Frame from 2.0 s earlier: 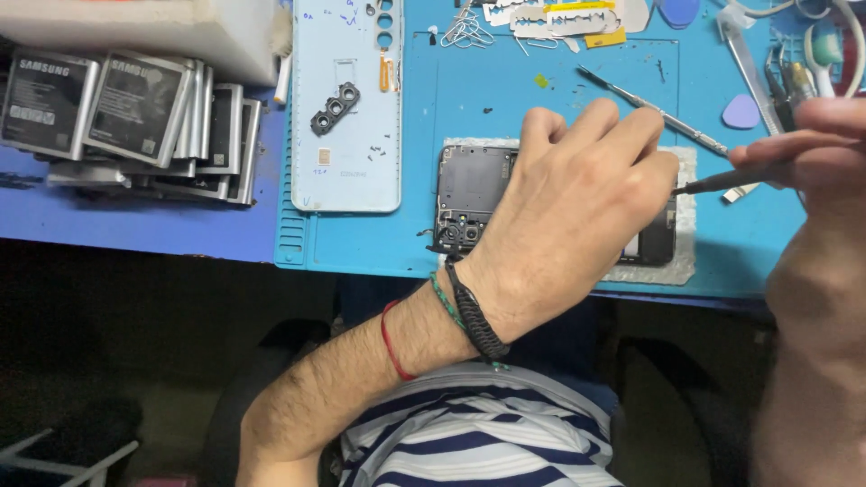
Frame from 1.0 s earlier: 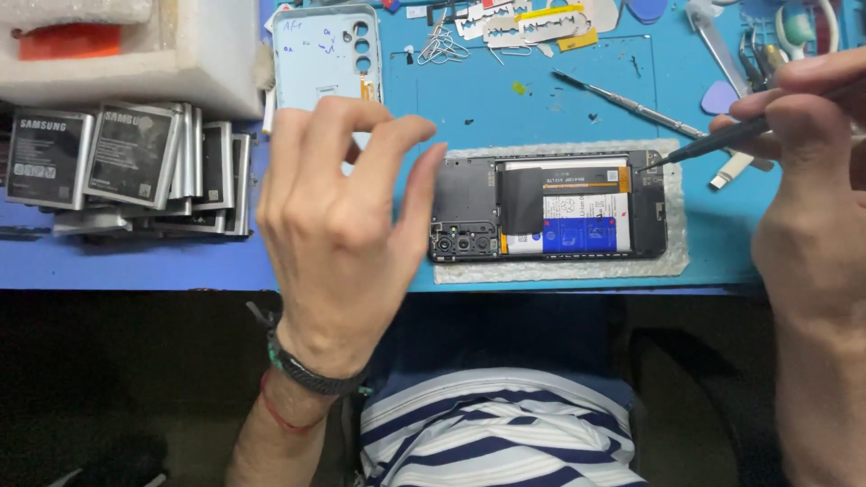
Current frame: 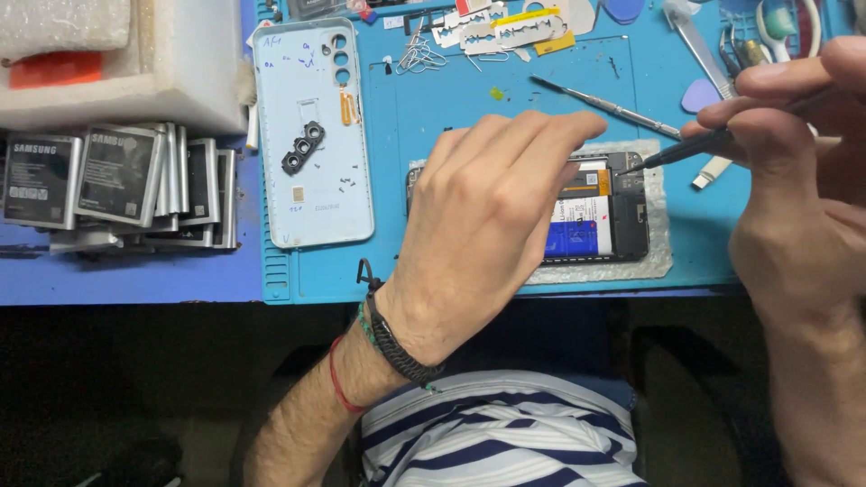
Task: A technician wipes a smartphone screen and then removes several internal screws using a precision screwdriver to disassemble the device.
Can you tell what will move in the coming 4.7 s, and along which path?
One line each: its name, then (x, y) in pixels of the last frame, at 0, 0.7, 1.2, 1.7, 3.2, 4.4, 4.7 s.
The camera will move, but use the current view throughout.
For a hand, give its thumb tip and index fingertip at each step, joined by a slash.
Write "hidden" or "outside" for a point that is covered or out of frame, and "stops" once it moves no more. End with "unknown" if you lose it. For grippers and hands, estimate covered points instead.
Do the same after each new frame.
dark precision screwdriver: (724, 137) (691, 138) (696, 137) (696, 139) (720, 115) (766, 151) (738, 113)
left hand: (554, 163)/(593, 130) (684, 164)/(686, 132) (663, 175)/(699, 99) (685, 185)/(702, 110) (561, 163)/(591, 184) (496, 154)/(492, 158) (282, 145)/(268, 146)
right hand: (760, 115)/(812, 50) (713, 102)/(743, 65) (710, 88)/(739, 69) (730, 102)/(748, 84) (783, 113)/(782, 25) (842, 103)/outside (837, 52)/(831, 33)

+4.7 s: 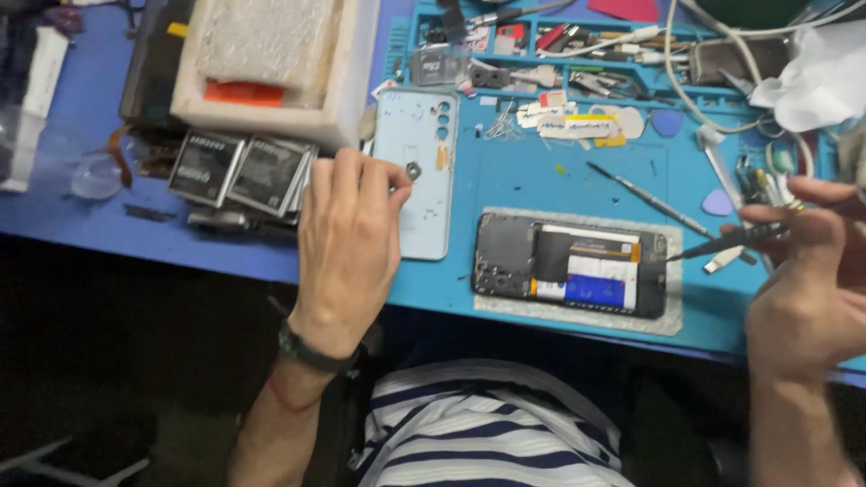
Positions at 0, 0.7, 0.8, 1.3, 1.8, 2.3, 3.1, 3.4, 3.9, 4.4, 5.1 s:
dark precision screwdriver: (747, 235) (751, 265) (767, 263) (760, 230) (761, 231) (744, 222) (723, 232) (737, 222) (733, 226) (730, 229) (746, 231)
left hand: (404, 190)/(396, 190) (403, 198)/(398, 188) (464, 219)/(449, 196) (610, 214)/(664, 208) (605, 213)/(664, 198) (692, 244)/(711, 193) (725, 248)/(735, 235) (758, 250)/(755, 210) (732, 245)/(753, 200) (725, 241)/(744, 221) (674, 251)/(663, 247)
right hand: (821, 210)/(819, 195) (828, 240)/(779, 239) (852, 238)/(792, 243) (804, 216)/(845, 185) (805, 216)/(843, 187) (774, 220)/(791, 192) (740, 196)/(775, 188) (768, 213)/(789, 176) (755, 208)/(786, 186) (761, 209)/(795, 192) (799, 211)/(811, 185)

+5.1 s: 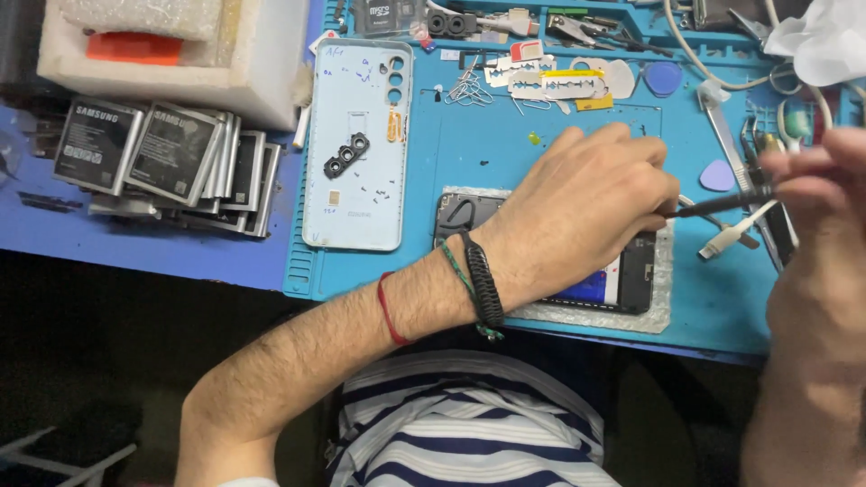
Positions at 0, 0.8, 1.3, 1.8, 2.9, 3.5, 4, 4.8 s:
dark precision screwdriver: (751, 198) hidden hidden (652, 265) (542, 233) (510, 241) (504, 239) (514, 243)
left hand: (665, 223)/(653, 218) (646, 184)/(639, 236) (369, 183)/(355, 180) (451, 281)/(425, 220) (539, 264)/(534, 200) (518, 257)/(519, 232) (521, 260)/(521, 226) (506, 263)/(528, 215)

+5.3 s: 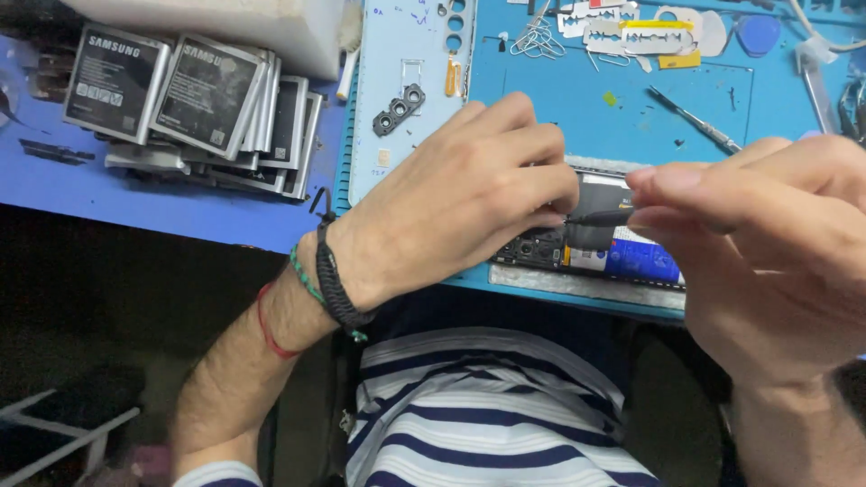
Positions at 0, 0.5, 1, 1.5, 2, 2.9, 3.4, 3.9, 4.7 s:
dark precision screwdriver: (620, 216) (657, 204) (735, 197) (713, 187) (677, 230) (639, 270) (562, 267) (571, 273) (582, 270)
left hand: (562, 203)/(547, 204) (570, 212)/(557, 213) (560, 178)/(545, 217) (394, 110)/(414, 130) (435, 126)/(438, 116) (494, 224)/(524, 207) (575, 291)/(578, 259) (598, 302)/(593, 270) (599, 288)/(569, 265)
right hand: (633, 188)/(665, 177) (700, 183)/(703, 165) (853, 181)/(797, 160) (805, 157)/(769, 135) (768, 217)/(740, 213) (730, 274)/(667, 247) (632, 292)/(624, 276) (650, 301)/(657, 282) (669, 316)/(661, 282)

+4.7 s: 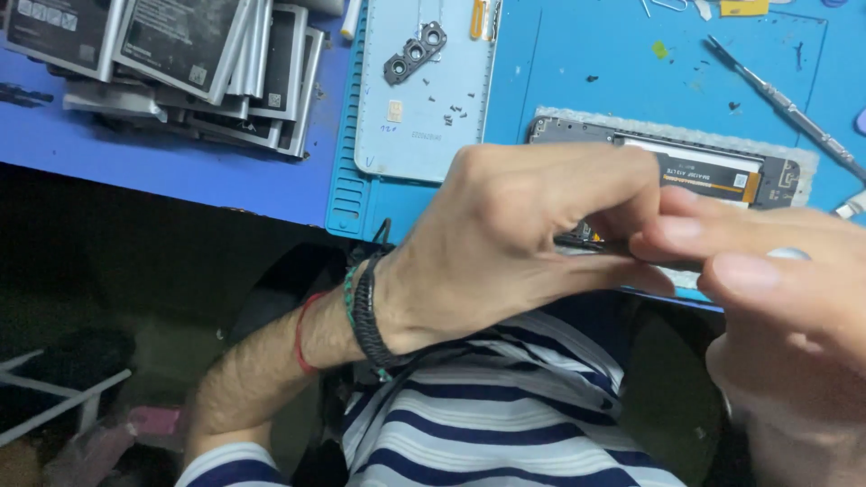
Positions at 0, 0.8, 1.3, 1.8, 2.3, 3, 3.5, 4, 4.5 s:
dark precision screwdriver: (643, 250) (691, 259) (691, 249) (769, 191) (680, 198) (644, 194) (631, 203) (640, 198) (640, 212)
left hand: (670, 273)/(635, 244) (583, 188)/(579, 228) (580, 208)/(565, 240) (512, 123)/(481, 129) (464, 74)/(439, 94) (591, 238)/(606, 158) (634, 249)/(627, 185) (631, 246)/(652, 151) (623, 230)/(654, 183)
right hand: (740, 306)/(734, 266) (769, 294)/(761, 248) (763, 251)/(802, 222) outside/(818, 137) (765, 173)/(740, 157) (693, 206)/(714, 148) (668, 208)/(672, 177) (688, 202)/(674, 184) (650, 210)/(682, 183)

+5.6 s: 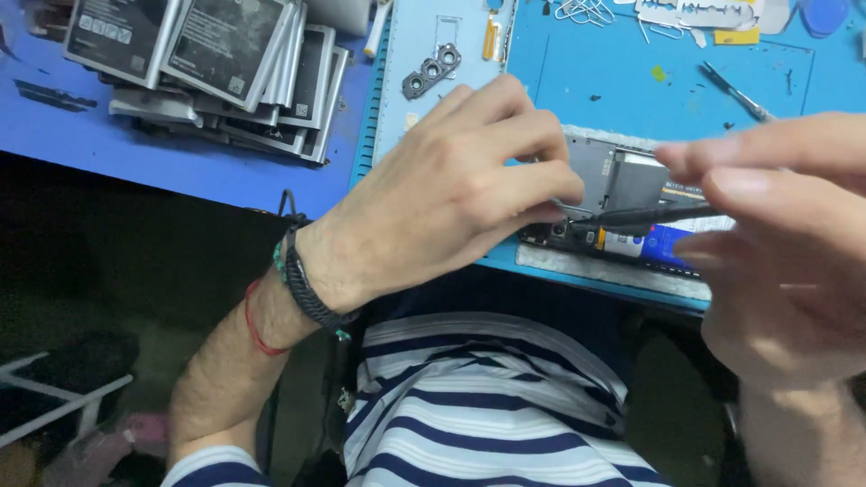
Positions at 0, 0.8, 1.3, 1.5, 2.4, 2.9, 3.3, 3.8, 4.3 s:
dark precision screwdriver: (670, 214) (759, 219) (749, 201) (741, 188) (670, 199) (657, 203) (606, 207) (608, 212) (627, 207)
left hand: (569, 197)/(566, 186) (578, 166)/(559, 198) (429, 81)/(448, 114) (412, 62)/(429, 92) (472, 129)/(499, 153) (520, 158)/(542, 148) (588, 219)/(615, 177) (592, 230)/(623, 193) (624, 227)/(611, 195)
right hand: (714, 230)/(719, 189) outside/(809, 184) outside/(797, 171) (848, 170)/(811, 142) (739, 170)/(767, 144) (701, 187)/(728, 155) (622, 177)/(648, 173) (629, 189)/(654, 178) (661, 161)/(659, 155)

